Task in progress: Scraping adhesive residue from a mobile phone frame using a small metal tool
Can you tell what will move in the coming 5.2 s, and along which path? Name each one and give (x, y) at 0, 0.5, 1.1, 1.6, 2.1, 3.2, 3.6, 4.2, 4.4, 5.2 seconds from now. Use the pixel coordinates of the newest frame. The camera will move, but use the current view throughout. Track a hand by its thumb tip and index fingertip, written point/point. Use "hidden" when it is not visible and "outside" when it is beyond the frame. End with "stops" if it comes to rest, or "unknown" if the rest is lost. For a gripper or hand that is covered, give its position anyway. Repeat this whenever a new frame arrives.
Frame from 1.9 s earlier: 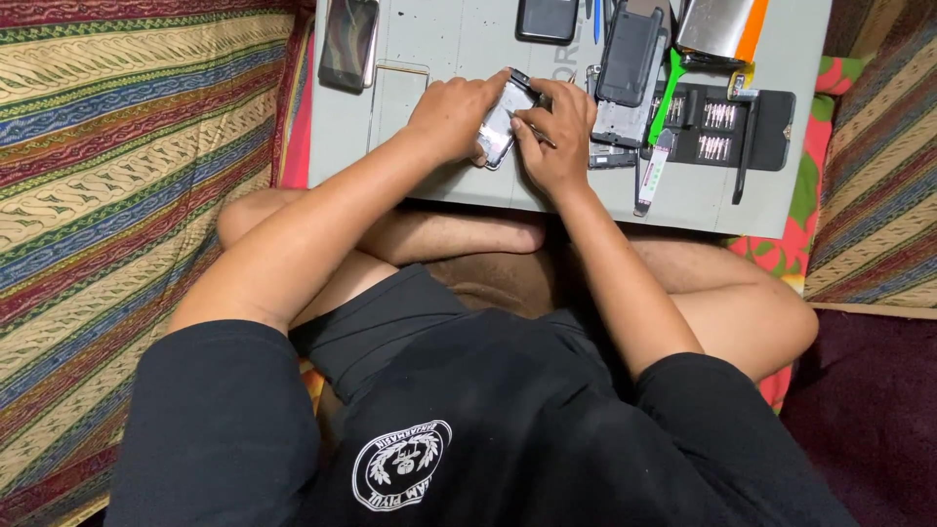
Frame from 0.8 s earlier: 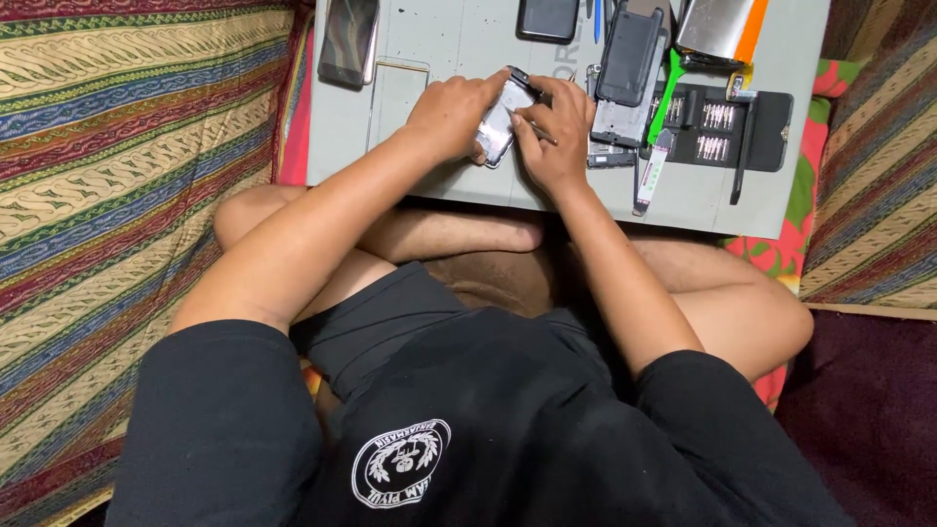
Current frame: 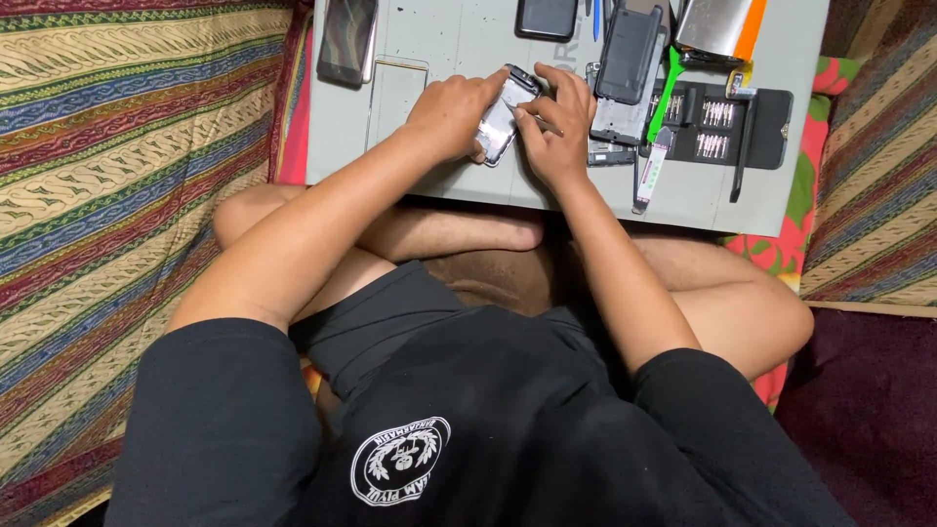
left hand: (467, 158)/(500, 68) (469, 156)/(501, 65) (471, 154)/(500, 67) (471, 155)/(502, 67) (473, 158)/(502, 69) (472, 153)/(500, 74) (473, 154)/(499, 74) (474, 151)/(492, 88) stops

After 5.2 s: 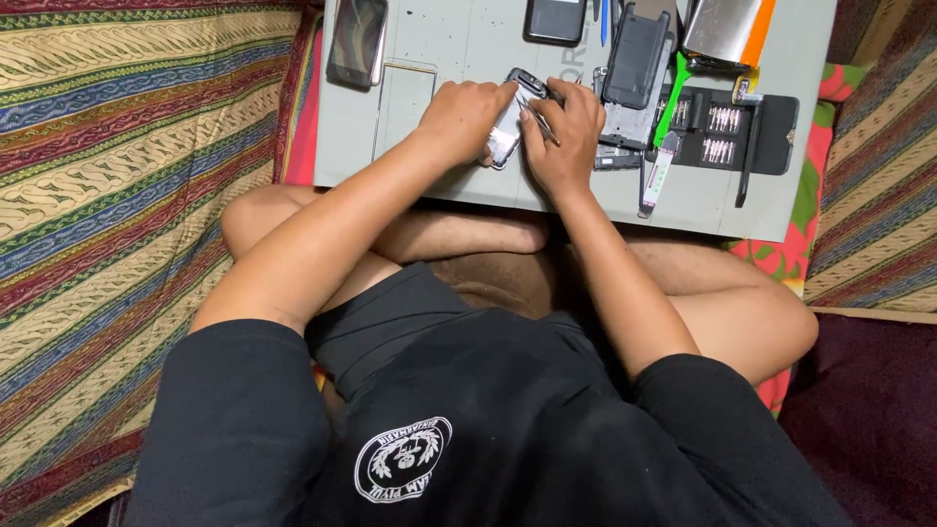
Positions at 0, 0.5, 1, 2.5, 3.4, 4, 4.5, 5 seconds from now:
left hand: (481, 153)/(499, 90) (473, 152)/(494, 106) (479, 152)/(487, 104) (489, 107)/(500, 101) (516, 176)/(518, 97) (519, 171)/(511, 111) stops

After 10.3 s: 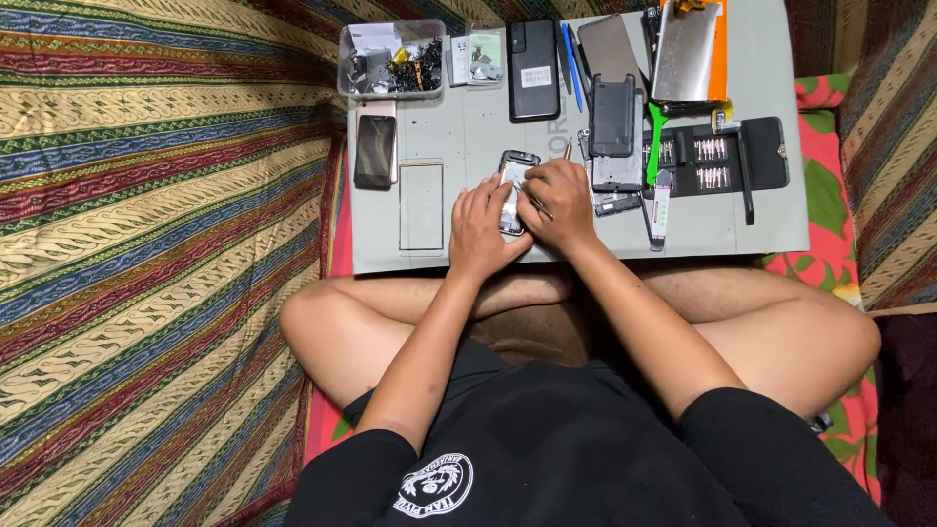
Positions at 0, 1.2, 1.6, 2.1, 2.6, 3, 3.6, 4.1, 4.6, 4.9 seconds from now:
left hand: (529, 235)/(510, 183) (517, 210)/(502, 196) stops

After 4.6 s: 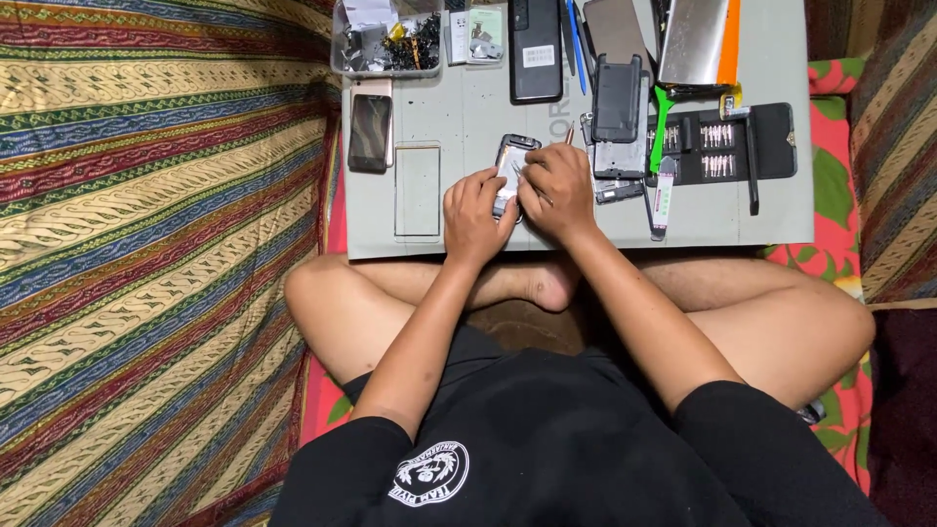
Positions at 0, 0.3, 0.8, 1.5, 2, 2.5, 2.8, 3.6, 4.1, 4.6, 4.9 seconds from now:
left hand: (515, 199)/(505, 183) (515, 198)/(504, 184) (514, 198)/(503, 183) (597, 314)/(574, 307) (603, 307)/(581, 299) (519, 321)/(501, 313) (515, 328)/(497, 319) (514, 332)/(497, 323) (514, 330)/(498, 322) (598, 300)/(577, 294) (594, 298)/(573, 292)

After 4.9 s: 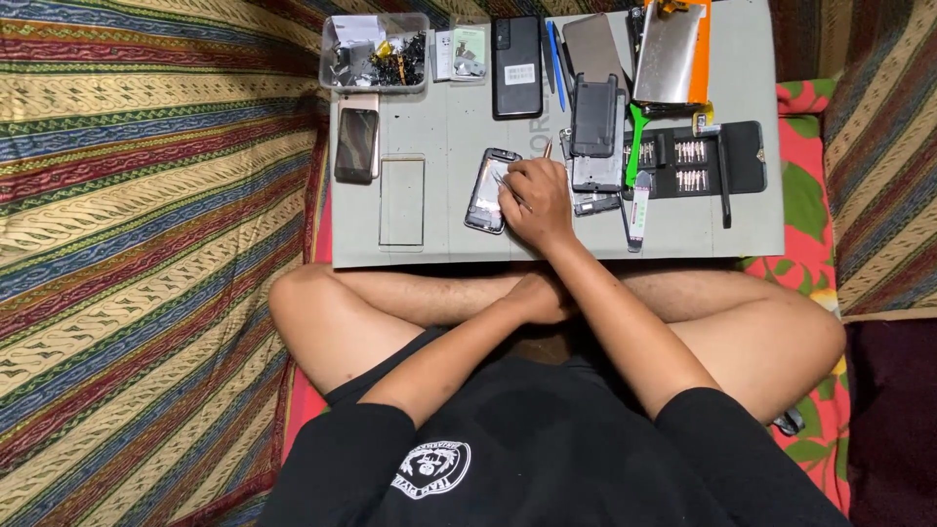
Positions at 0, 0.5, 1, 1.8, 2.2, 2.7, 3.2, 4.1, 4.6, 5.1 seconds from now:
left hand: (578, 309)/(558, 304) (492, 220)/(492, 204) (497, 205)/(487, 168) stops

